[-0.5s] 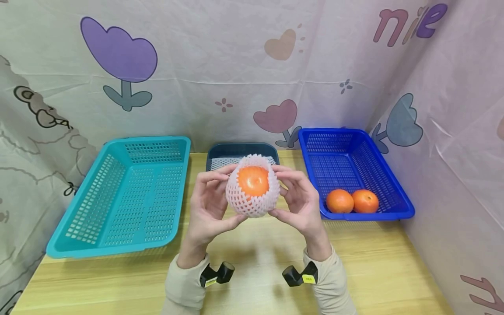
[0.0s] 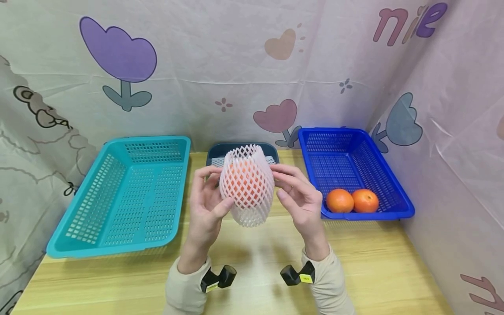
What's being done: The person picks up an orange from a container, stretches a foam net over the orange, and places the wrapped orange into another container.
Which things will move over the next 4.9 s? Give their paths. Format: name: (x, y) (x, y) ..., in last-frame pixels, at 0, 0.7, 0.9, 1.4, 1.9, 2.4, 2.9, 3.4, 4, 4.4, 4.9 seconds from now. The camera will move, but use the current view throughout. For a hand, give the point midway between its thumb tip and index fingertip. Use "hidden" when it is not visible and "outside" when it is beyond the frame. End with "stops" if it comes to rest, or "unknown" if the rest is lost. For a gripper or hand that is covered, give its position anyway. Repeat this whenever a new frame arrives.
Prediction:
orange in white foam net: (247, 184) (248, 183) (250, 181) (250, 175) (249, 179) (247, 180) (248, 181) (247, 180) (241, 179) (239, 178) (232, 186)
left hand: (222, 185) (218, 180) (219, 179) (222, 175) (224, 173) (236, 183) (233, 186) (237, 183) (229, 179) (226, 178) (220, 182)
right hand: (270, 184) (266, 190) (268, 187) (269, 176) (266, 175) (267, 177) (264, 184) (266, 183) (266, 186) (261, 189) (255, 194)

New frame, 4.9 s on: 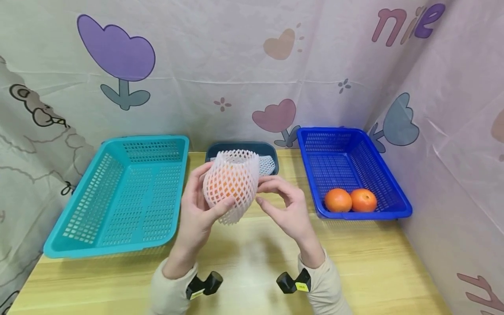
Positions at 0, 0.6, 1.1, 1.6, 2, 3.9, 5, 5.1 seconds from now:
orange in white foam net: (231, 186) (231, 202) (225, 194) (195, 181) (164, 164) (147, 187) stops
left hand: (219, 181) (231, 212) (212, 189) (181, 174) (152, 156) unknown
right hand: (254, 194) (229, 193) (226, 191) (195, 174) (163, 156) (137, 144) (326, 170) (333, 173)

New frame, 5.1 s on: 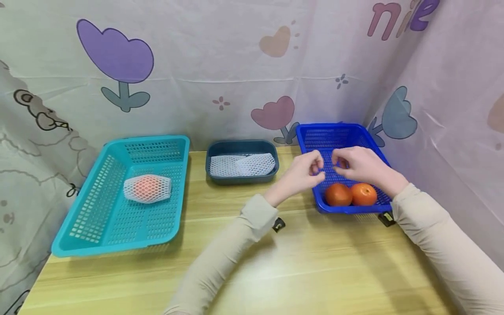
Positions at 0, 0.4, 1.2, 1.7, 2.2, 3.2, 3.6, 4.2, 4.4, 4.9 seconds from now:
orange: (338, 196) (339, 196) (341, 193) (347, 180) (350, 170) (322, 172) (288, 179) (264, 197) (256, 199) (247, 209)
left hand: (319, 172) (342, 185) (340, 194) (346, 182) (350, 173) (324, 174) (287, 174) (256, 188) (247, 188) (243, 201)
right hand: (332, 168) (345, 184) (339, 196) (345, 181) (344, 170) (324, 170) (295, 187) (257, 200) (250, 201) (243, 209)

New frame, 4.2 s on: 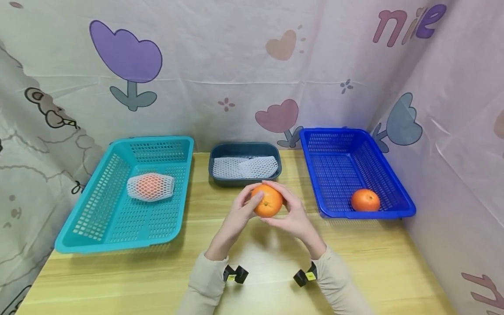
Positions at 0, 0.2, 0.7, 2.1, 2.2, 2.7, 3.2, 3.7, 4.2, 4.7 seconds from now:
orange: (266, 200) (258, 202) (249, 211) stops
white foam net sleeve: (258, 167) (258, 167) (258, 167) (258, 167) (258, 167) (254, 168) (253, 170) (255, 162) (257, 148) (263, 141)
left hand: (259, 190) (249, 190) (245, 203) (249, 212) stops
right hand: (259, 203) (252, 204) (245, 211) (259, 191) (260, 177) (253, 160) (254, 165) (258, 155) (261, 146) (263, 144)

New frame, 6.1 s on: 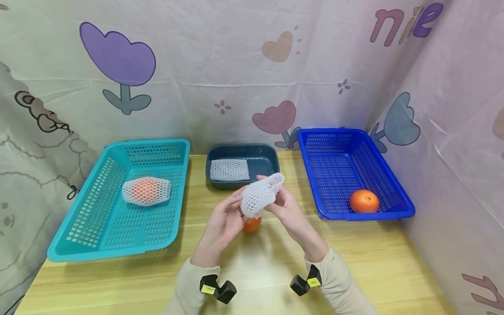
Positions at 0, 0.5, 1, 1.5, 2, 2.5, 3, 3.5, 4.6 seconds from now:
white foam net sleeve: (261, 194) (255, 194) (250, 200) (248, 204) (250, 215) (247, 210) (247, 211) (247, 214) (247, 218)
left hand: (241, 191) (235, 190) (236, 190) (236, 196) (245, 204) (228, 192) (229, 198) (228, 201) (227, 208)
right hand: (254, 191) (252, 198) (255, 194) (254, 193) (255, 194) (251, 197) (254, 198) (254, 201) (253, 208)

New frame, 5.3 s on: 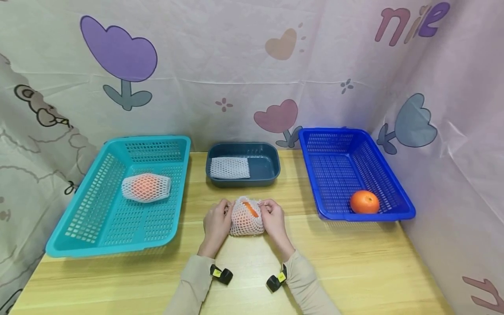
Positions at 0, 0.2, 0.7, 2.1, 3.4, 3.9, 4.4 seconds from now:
orange: (247, 218) (247, 218) (246, 218) (248, 215) (242, 208) (246, 207) (250, 203)
white foam net sleeve: (247, 217) (247, 218) (246, 217) (248, 214) (242, 207) (245, 209) (250, 203)
left hand: (227, 207) (226, 208) (227, 201) (244, 216) (234, 206) (234, 203) (238, 207)
right hand: (254, 206) (255, 207) (255, 207) (256, 205) (244, 208) (246, 208) (251, 203)

